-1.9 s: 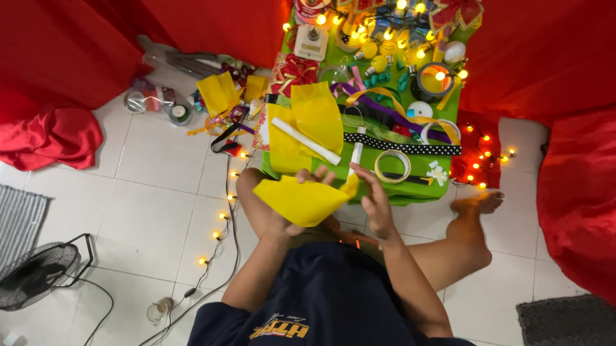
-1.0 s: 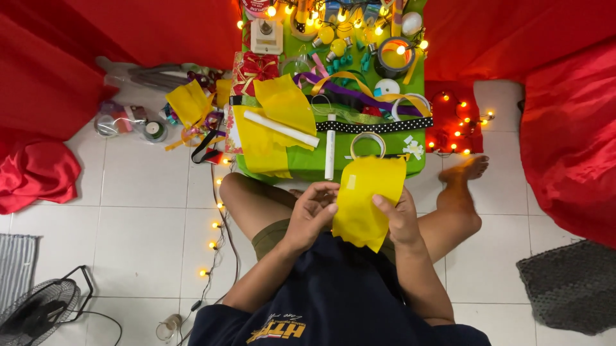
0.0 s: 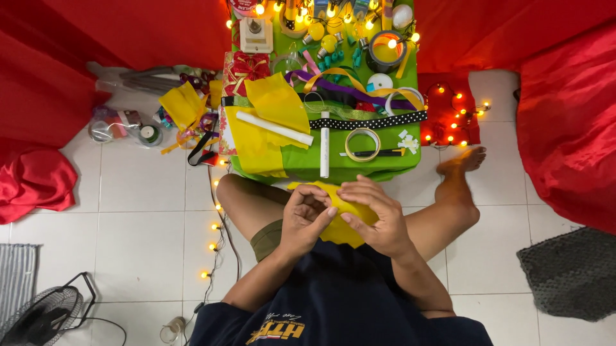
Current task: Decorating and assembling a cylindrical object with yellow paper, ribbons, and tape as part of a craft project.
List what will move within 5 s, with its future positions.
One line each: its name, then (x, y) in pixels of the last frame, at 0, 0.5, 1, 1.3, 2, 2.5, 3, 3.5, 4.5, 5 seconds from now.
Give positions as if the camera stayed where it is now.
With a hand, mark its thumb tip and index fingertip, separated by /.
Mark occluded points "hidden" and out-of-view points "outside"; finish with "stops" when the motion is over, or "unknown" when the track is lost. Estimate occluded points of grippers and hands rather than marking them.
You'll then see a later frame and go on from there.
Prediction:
long yellow paper strip: (345, 216) (350, 220) (350, 220) (350, 218) (337, 184) (341, 189) (342, 186) (343, 184) (335, 181) (333, 182)
left hand: (336, 208)/(325, 195) (336, 211)/(333, 198) (336, 210)/(332, 207) (335, 210)/(332, 204) (341, 210)/(332, 199) (338, 208)/(334, 202) (338, 205)/(331, 198) (332, 203)/(322, 193) (333, 201)/(329, 195) (327, 201)/(318, 190)
right hand: (340, 215)/(340, 197) (343, 218)/(349, 203) (341, 216)/(348, 213) (342, 213)/(350, 206) (347, 201)/(347, 200) (348, 198)/(346, 197) (352, 190)/(350, 192) (346, 198)/(347, 199) (343, 187)/(342, 190) (342, 194)/(342, 196)

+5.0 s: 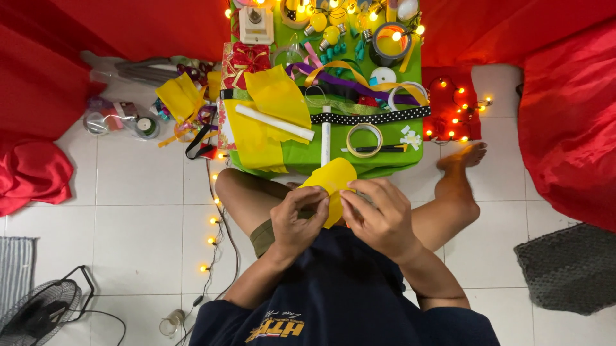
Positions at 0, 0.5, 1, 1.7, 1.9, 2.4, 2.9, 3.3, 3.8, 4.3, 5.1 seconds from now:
long yellow paper strip: (333, 179) (326, 175) (334, 176) (331, 178) (328, 177) (329, 179) (328, 179) (342, 183) (323, 197) stops
small white tape backing scrap: hidden hidden hidden hidden hidden hidden hidden (369, 178) (433, 143) (419, 141) (413, 142)
left hand: (327, 198)/(318, 187) (330, 199)/(328, 194) (333, 197)/(332, 193) (329, 198)/(325, 193) (330, 198)/(327, 194) (329, 197)/(328, 192) (329, 197)/(330, 194) (324, 198)/(326, 195) (303, 194)/(301, 189) stops
right hand: (342, 192)/(343, 193) (342, 189)/(341, 191) (346, 183)/(346, 186) (342, 191)/(343, 184) (341, 190)/(339, 187) (344, 191)/(339, 192) (345, 184)/(342, 184) (366, 173)/(365, 172) (430, 145)/(433, 145) (416, 144)/(416, 147) (415, 146)/(412, 146)

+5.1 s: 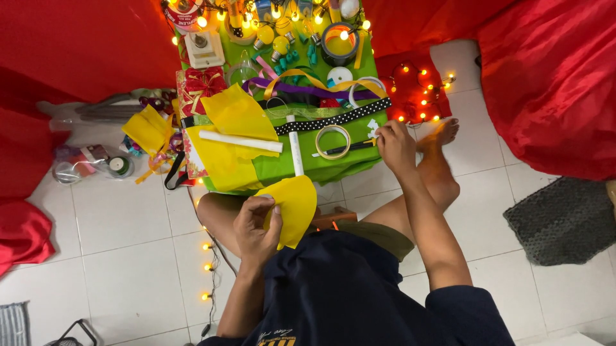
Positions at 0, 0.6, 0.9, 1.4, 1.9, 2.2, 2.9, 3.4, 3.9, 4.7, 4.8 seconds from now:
long yellow paper strip: (294, 205) (294, 204) (294, 205) (295, 205) (296, 205) (306, 205) (341, 184) (339, 163) (325, 171) (302, 219) (305, 210)
left hand: (277, 206)/(273, 202) (276, 205)/(273, 201) (277, 205)/(273, 202) (277, 206)/(274, 203) (278, 206)/(275, 202) (288, 208)/(285, 203) (311, 213)/(307, 185) (296, 204)/(291, 188) (276, 202)/(272, 200) (239, 194)/(235, 198) (247, 193)/(236, 195)
right hand: (382, 136)/(379, 137) (382, 141)/(377, 135) (380, 138)/(379, 133) (378, 138)/(379, 135) (379, 135)/(383, 130) (344, 188)/(333, 192) (374, 165)/(358, 155) (384, 145)/(373, 134) (375, 159)/(372, 165) (329, 241)/(330, 239) (418, 181)/(370, 153)

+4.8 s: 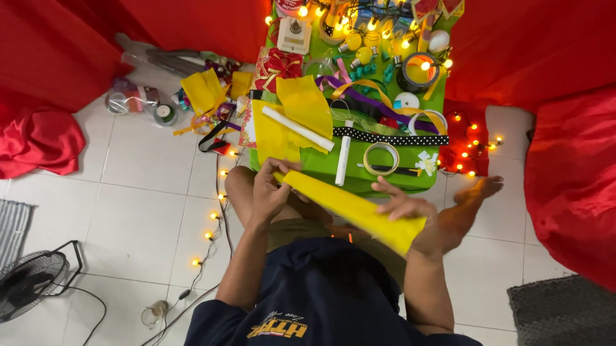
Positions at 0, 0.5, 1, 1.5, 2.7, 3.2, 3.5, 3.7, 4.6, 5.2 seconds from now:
long yellow paper strip: (352, 210) (356, 176) (363, 182) (371, 176) (342, 183) (338, 174) (376, 190) (398, 196) (412, 204) (415, 206)
longer white tube: (297, 129) (297, 129) (297, 129) (297, 129) (297, 129) (297, 129) (297, 129) (297, 129) (299, 133) (302, 146)
left hand: (297, 175)/(286, 172) (299, 170)/(300, 161) (317, 177)/(315, 165) (314, 169)/(317, 157) (290, 162)/(292, 165) (286, 152)/(287, 154) (307, 172)/(307, 164) (297, 155)/(296, 144) (295, 136)/(301, 132) (291, 158)/(293, 144)
right hand: (478, 220)/(443, 177) (413, 176)/(416, 165) (416, 183)/(425, 173) (426, 177)/(430, 170) (397, 183)/(399, 175) (386, 173)/(390, 171) (430, 187)/(434, 185) (453, 197)/(457, 196) (465, 204)/(468, 203) (468, 205)/(471, 205)

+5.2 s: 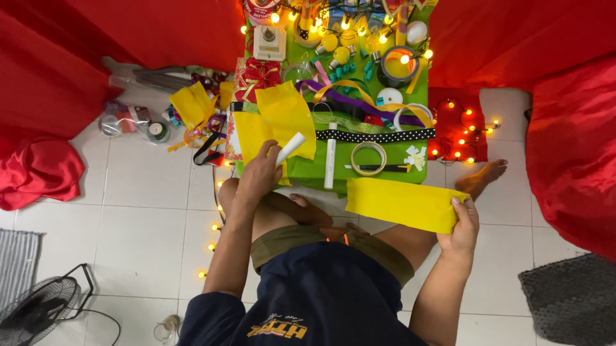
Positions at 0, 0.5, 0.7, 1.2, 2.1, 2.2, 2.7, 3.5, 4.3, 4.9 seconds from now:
long yellow paper strip: (405, 205) (408, 206) (407, 207) (405, 207) (401, 206) (401, 208) (401, 209) (393, 208) (373, 215) (374, 197)
longer white tube: (280, 157) (259, 154) (256, 171) (264, 148) (311, 131) stops
shorter white tube: (330, 157) (330, 157) (330, 157) (330, 157) (330, 157) (330, 157) (335, 156) (319, 179) (303, 207) (319, 207)
left hand: (277, 168)/(278, 153) (255, 162)/(260, 149) (251, 181)/(253, 167) (269, 143)/(265, 133) (309, 144)/(305, 130) (335, 161)/(328, 144) (335, 163)/(325, 141) (313, 178)/(321, 162) (323, 201)/(311, 195) (333, 204)/(324, 196)
right hand: (457, 199)/(460, 199) (457, 199)/(459, 199) (455, 197)/(459, 197) (453, 198)/(456, 198) (447, 198)/(449, 196) (445, 199)/(448, 197) (446, 202)/(447, 197) (426, 195)/(427, 191) (379, 190)/(376, 184) (375, 160)/(371, 152)

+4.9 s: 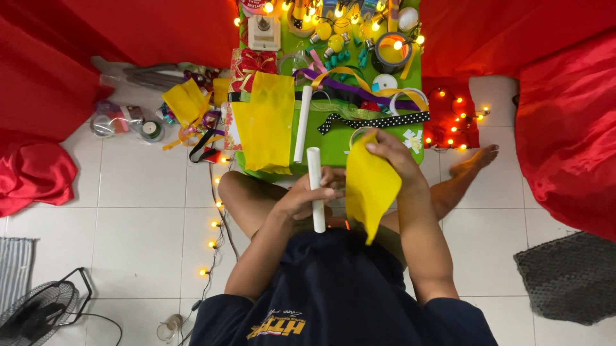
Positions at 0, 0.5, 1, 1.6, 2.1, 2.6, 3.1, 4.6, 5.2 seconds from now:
long yellow paper strip: (371, 185) (345, 184) (322, 181) (328, 164) (340, 138) (342, 135) (342, 135) (342, 135) (342, 152)
shorter white tube: (317, 190) (307, 184) (290, 177) (284, 179) (292, 183) (323, 177) (337, 174) (352, 144) (332, 156)
left hand: (330, 192)/(321, 186) (327, 175)/(310, 176) (302, 162)/(288, 167) (293, 159)/(283, 164) (292, 164)/(290, 169) (305, 169)/(316, 167) (324, 173)/(327, 161) (322, 150)/(325, 149) (324, 163)/(334, 171)
right hand: (370, 146)/(366, 139) (392, 150)/(351, 145) (338, 198)/(341, 173) (374, 180)/(374, 164) (381, 141)/(392, 128) (343, 197)/(340, 185) (359, 185)/(355, 167) (376, 160)/(369, 153) (344, 181)/(349, 146)

